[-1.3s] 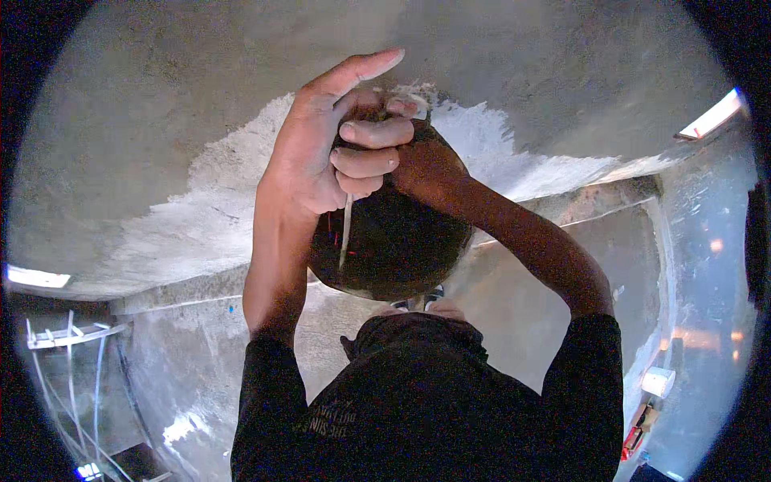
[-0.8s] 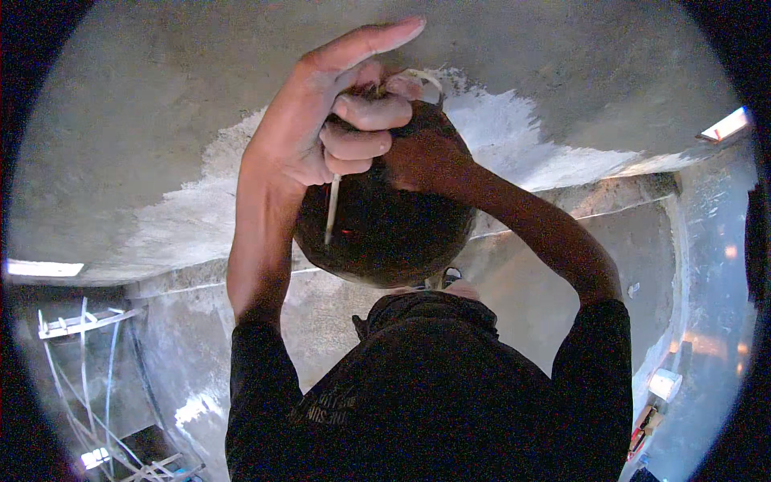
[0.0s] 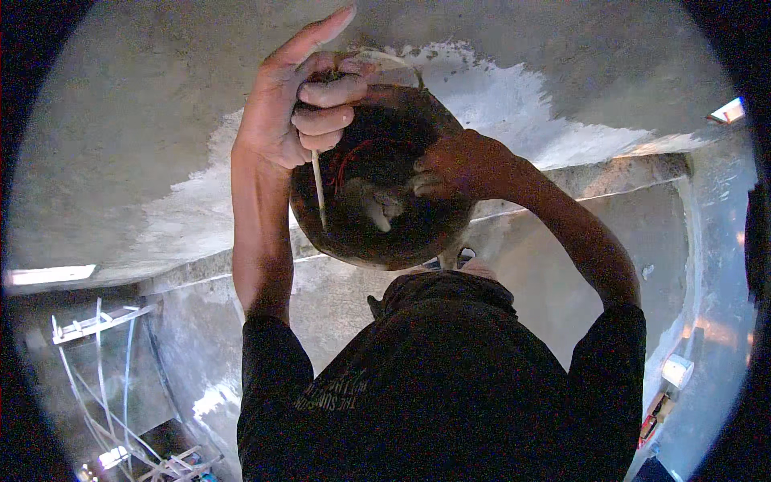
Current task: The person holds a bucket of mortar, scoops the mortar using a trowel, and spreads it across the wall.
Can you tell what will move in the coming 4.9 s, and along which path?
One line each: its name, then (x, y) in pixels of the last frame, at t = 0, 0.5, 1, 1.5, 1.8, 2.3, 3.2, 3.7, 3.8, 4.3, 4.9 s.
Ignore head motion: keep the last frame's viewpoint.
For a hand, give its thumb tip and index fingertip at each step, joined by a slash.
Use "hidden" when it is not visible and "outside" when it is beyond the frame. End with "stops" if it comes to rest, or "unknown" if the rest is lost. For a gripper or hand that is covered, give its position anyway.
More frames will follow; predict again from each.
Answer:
black mortar bucket: (382, 178) (409, 157) (442, 140) (451, 173) (442, 172) (437, 165) (426, 164) (419, 169) (418, 169) (422, 172) (433, 168)
pointed metal trowel: (383, 202) (431, 191) (551, 119) (598, 37) (576, 18) (560, 18) (502, 15) outside outside outside outside
left hand: (315, 27)/(383, 67) (341, 33)/(358, 87) (350, 53)/(375, 91) (334, 108)/(389, 116) (329, 110)/(383, 115) (325, 102)/(379, 112) (326, 101)/(372, 116) (320, 108)/(372, 116) (320, 105)/(369, 116) (326, 105)/(372, 118) (346, 100)/(387, 123)
right hand: (423, 196)/(430, 173) (497, 201)/(489, 176) (567, 178)/(566, 151) (595, 87)/(596, 72) (575, 65)/(578, 58) (562, 68)/(564, 59) (519, 69)/(524, 62) (554, 40)/(552, 39) (529, 44)/(529, 38) (589, 32)/(584, 31) (586, 40)/(586, 37)

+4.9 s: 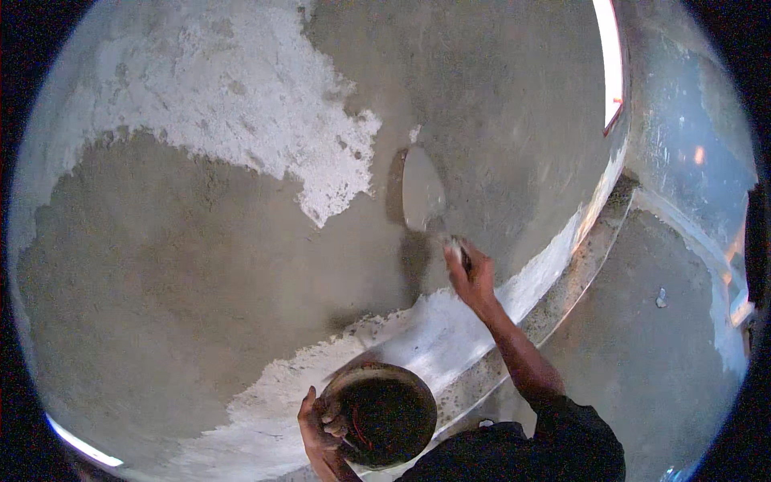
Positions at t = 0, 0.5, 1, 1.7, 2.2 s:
black mortar bucket: (378, 415) (395, 412) (415, 410) (375, 455) (363, 442)
pointed metal trowel: (428, 205) (422, 301) (436, 371) (417, 245) (423, 252)
left hand: (305, 388)/(336, 397) (329, 392)/(346, 407) (358, 391)/(370, 397) (337, 428)/(340, 439) (322, 424)/(328, 435)
right hand: (444, 254)/(447, 244) (448, 329)/(453, 321) (486, 385)/(478, 369) (425, 290)/(437, 278) (429, 297)/(439, 291)

